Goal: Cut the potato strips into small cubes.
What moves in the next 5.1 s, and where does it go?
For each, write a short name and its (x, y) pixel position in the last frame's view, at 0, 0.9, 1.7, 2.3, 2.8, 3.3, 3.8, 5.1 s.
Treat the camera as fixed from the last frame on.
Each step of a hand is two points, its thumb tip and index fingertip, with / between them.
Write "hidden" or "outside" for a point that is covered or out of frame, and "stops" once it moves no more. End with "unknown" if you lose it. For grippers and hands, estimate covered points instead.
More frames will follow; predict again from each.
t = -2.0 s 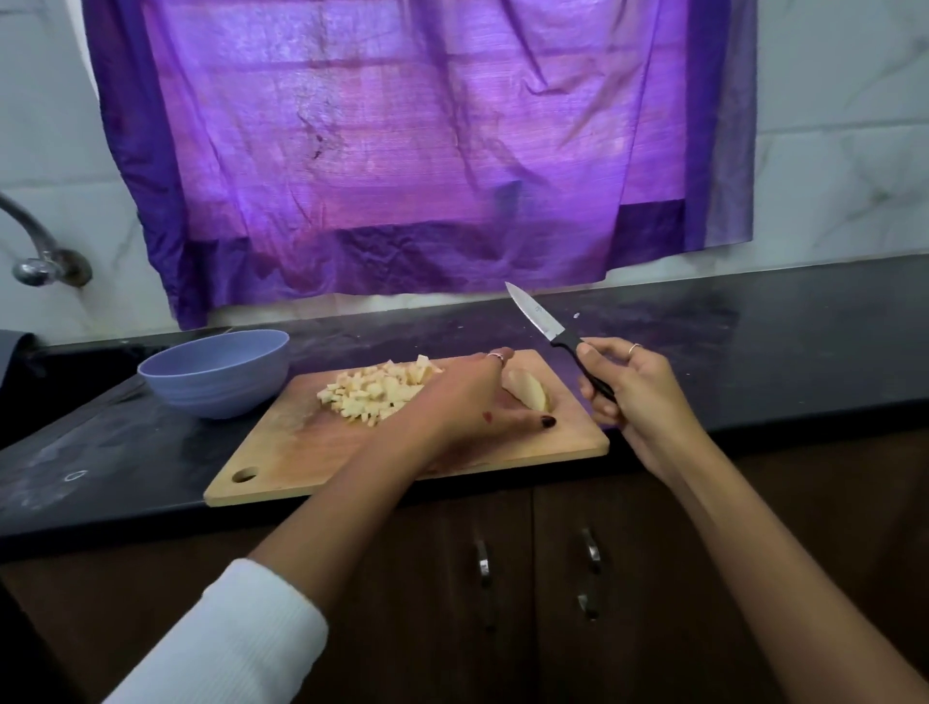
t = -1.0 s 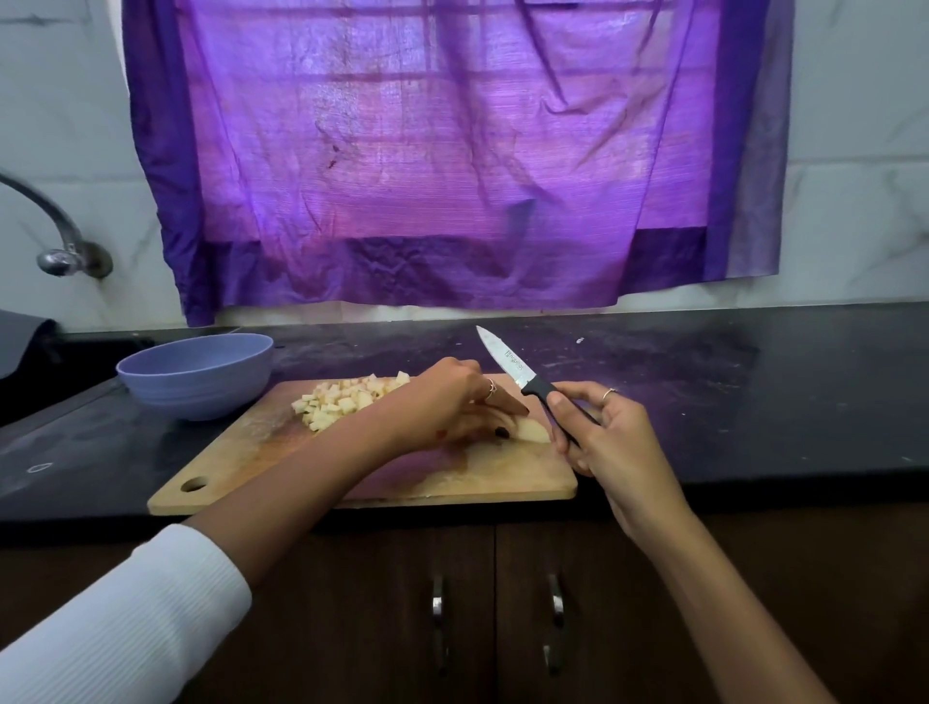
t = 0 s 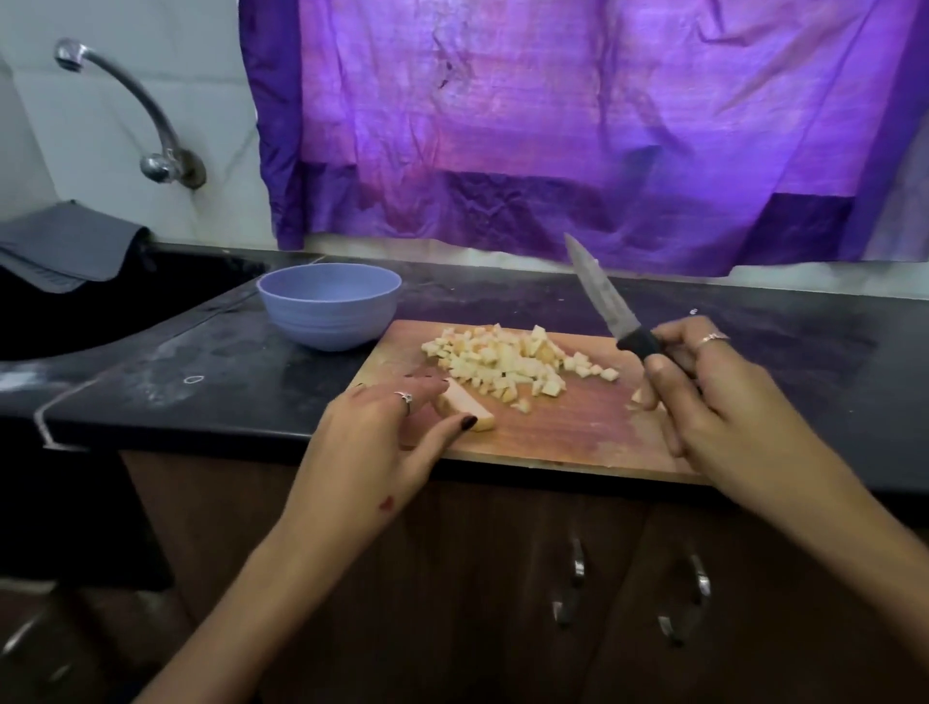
black-handled paring knife: (631, 334) (491, 382) (485, 379) (469, 375) (553, 419) (535, 429) (497, 407) (499, 401)
left hand: (471, 416)/(451, 378) (482, 403)/(457, 377) (483, 402)/(458, 376) (476, 401)/(457, 391) (476, 404)/(452, 410) (471, 402)/(461, 388) (464, 398)/(451, 382) (489, 413)/(447, 421)
right hand: (641, 358)/(633, 360) (489, 375)/(470, 365) (487, 374)/(465, 367) (485, 365)/(467, 370) (549, 412)/(536, 405) (550, 428)/(516, 391) (496, 404)/(473, 391) (500, 398)/(488, 398)

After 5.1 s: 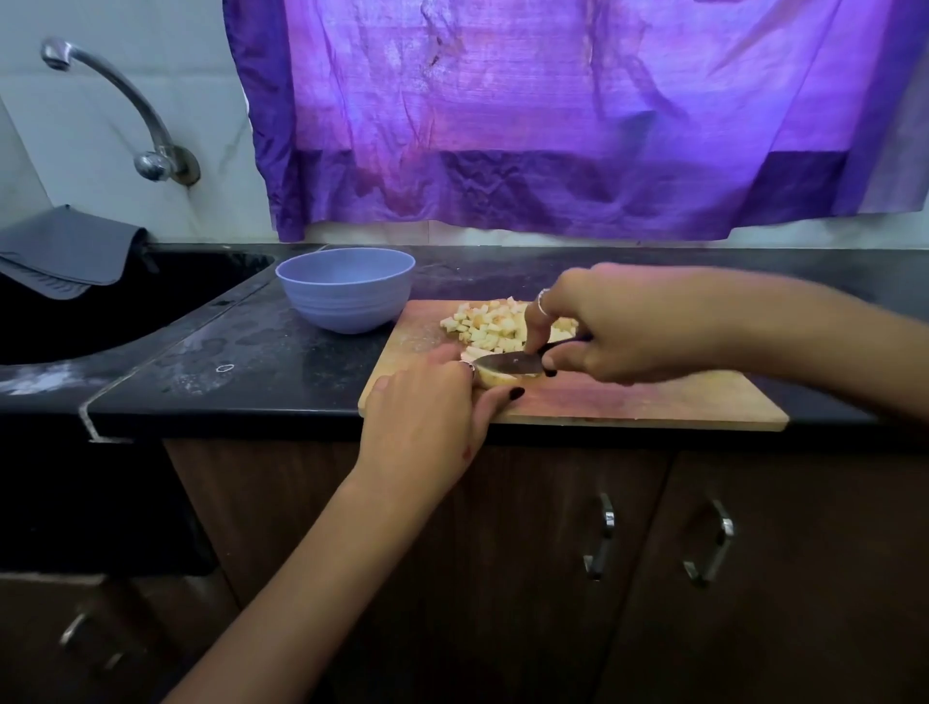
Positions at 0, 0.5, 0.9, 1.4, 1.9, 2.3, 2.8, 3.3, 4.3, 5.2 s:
black-handled paring knife: (533, 361) (524, 369) (530, 394) (519, 384) (580, 407) (535, 387) (509, 378) (607, 379) (511, 353) (516, 375)
potato wedge: (493, 375) (496, 380) (495, 379) (494, 379) (493, 378) (493, 382) (493, 382) (495, 378) (470, 367) (469, 367)
thin potato strip: hidden hidden (500, 361) (500, 361) (500, 361) (500, 361) (500, 361) (544, 355) (547, 375) hidden
left hand: (521, 376)/(479, 388) (519, 385)/(473, 394) (505, 383)/(486, 343) (504, 393)/(484, 359) (496, 389)/(482, 358) (497, 395)/(483, 374) (496, 394)/(481, 373) (480, 375)/(489, 363) (481, 358)/(454, 378) (477, 361)/(455, 378)
right hand: (533, 359)/(521, 360) (525, 370)/(514, 357) (536, 399)/(519, 383) (551, 401)/(507, 364) (583, 414)/(557, 389) (535, 390)/(511, 365) (510, 378)/(487, 353) (616, 385)/(582, 367) (521, 341)/(495, 341) (523, 375)/(505, 374)

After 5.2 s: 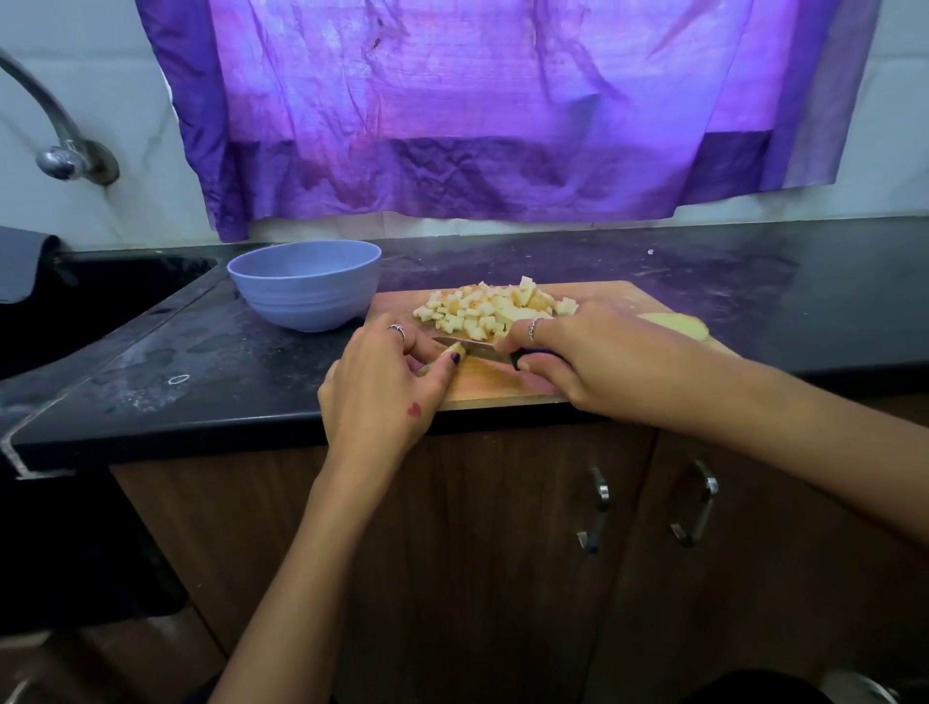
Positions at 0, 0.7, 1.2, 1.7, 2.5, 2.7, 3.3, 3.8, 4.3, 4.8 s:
black-handled paring knife: (507, 356) (508, 347) (500, 349) (467, 342) (501, 353) (495, 346) (480, 357) (500, 359) (484, 352) (489, 369)
left hand: (462, 346)/(441, 365) (460, 342)/(437, 363) (460, 344)/(441, 362) (457, 343)/(438, 366) (457, 341)/(442, 360) (458, 342)/(443, 359) (453, 341)/(437, 360) (440, 351)/(432, 351) stops
right hand: (514, 355)/(493, 356) (517, 340)/(527, 339) (507, 345)/(517, 342) (471, 339)/(481, 340) (506, 350)/(505, 351) (497, 341)/(509, 347) (481, 354)/(492, 358) (504, 354)/(509, 357) (487, 342)/(498, 347) (490, 366)/(496, 368)

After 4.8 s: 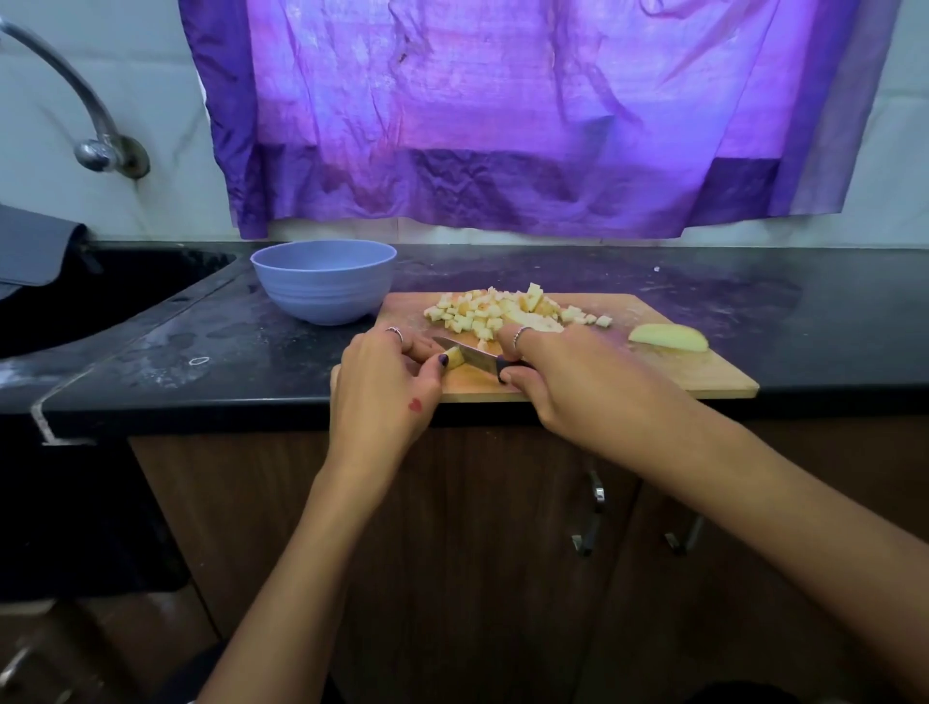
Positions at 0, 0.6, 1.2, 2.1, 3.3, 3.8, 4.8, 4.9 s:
black-handled paring knife: (495, 364) (498, 362) (478, 356) (484, 361) (498, 370) (488, 363) (499, 351) (492, 360)
right hand: (497, 361)/(502, 364) (504, 358)/(509, 370) (486, 349)/(496, 357) (497, 347)/(490, 354) (503, 355)/(499, 360) (501, 345)/(494, 356) (510, 345)/(495, 340) (500, 351)/(487, 344)

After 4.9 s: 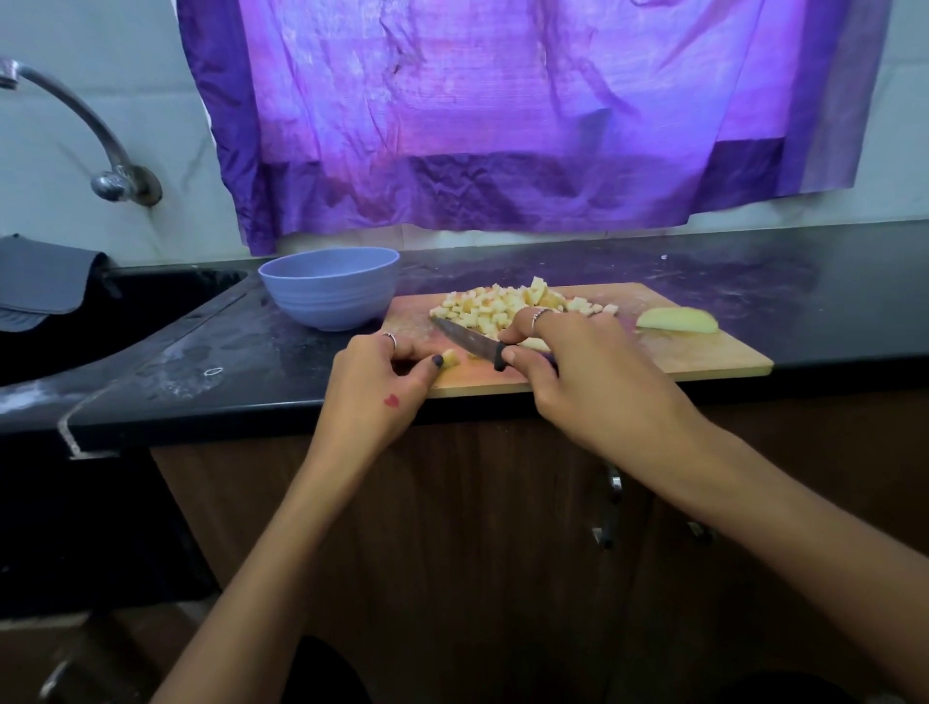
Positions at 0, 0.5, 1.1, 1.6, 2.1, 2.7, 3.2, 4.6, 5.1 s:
black-handled paring knife: (495, 351) (467, 354) (491, 357) (478, 360) (457, 359) (615, 298) (621, 296) (630, 289) (625, 301)
thin potato strip: hidden hidden hidden hidden hidden (551, 345) (551, 345) hidden (497, 316)
left hand: (443, 351)/(441, 349) (436, 352)/(441, 353) (438, 348)/(435, 353) (432, 349)/(437, 354) (433, 354)/(438, 363) (499, 322)/(455, 312) (494, 319)/(447, 280) (536, 264)/(506, 293) (487, 289)/(480, 295)
right hand: (502, 341)/(490, 337) (472, 340)/(471, 340) (495, 348)/(483, 332) (483, 347)/(478, 346) (472, 360)/(452, 342) (631, 304)/(613, 279) (635, 303)/(616, 276) (647, 296)/(633, 282) (641, 313)/(625, 292)

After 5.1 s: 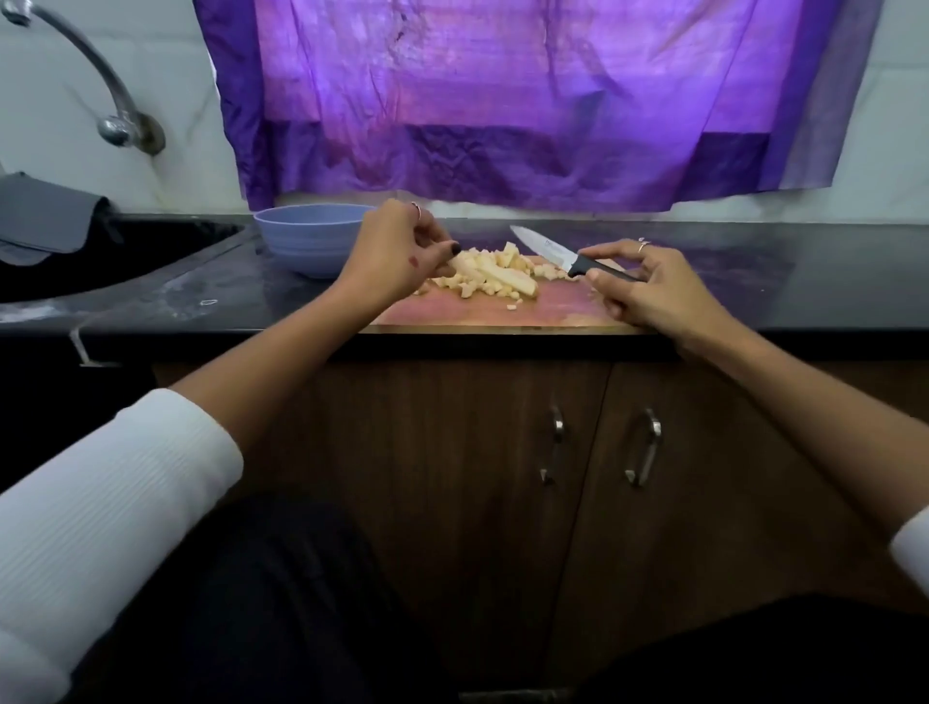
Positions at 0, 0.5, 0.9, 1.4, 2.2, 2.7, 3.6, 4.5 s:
black-handled paring knife: (575, 263) (585, 314) (537, 299) (514, 306) (506, 300) (508, 296) (491, 301) (493, 301)
thin potato strip: (462, 267) (436, 298) (440, 303) (432, 300) (431, 296) (433, 300) (427, 298) (422, 296)
left hand: (454, 243)/(449, 249) (430, 295)/(433, 278) (430, 297)/(426, 291) (414, 298)/(414, 288) (422, 300)/(419, 298) (423, 301)/(415, 308) (420, 298)/(413, 307) (421, 299)/(420, 296)
right hand: (587, 274)/(577, 255) (610, 320)/(584, 303) (559, 330)/(536, 291) (528, 336)/(506, 292) (516, 333)/(500, 296) (523, 319)/(505, 292) (502, 325)/(486, 300) (498, 315)/(493, 300)

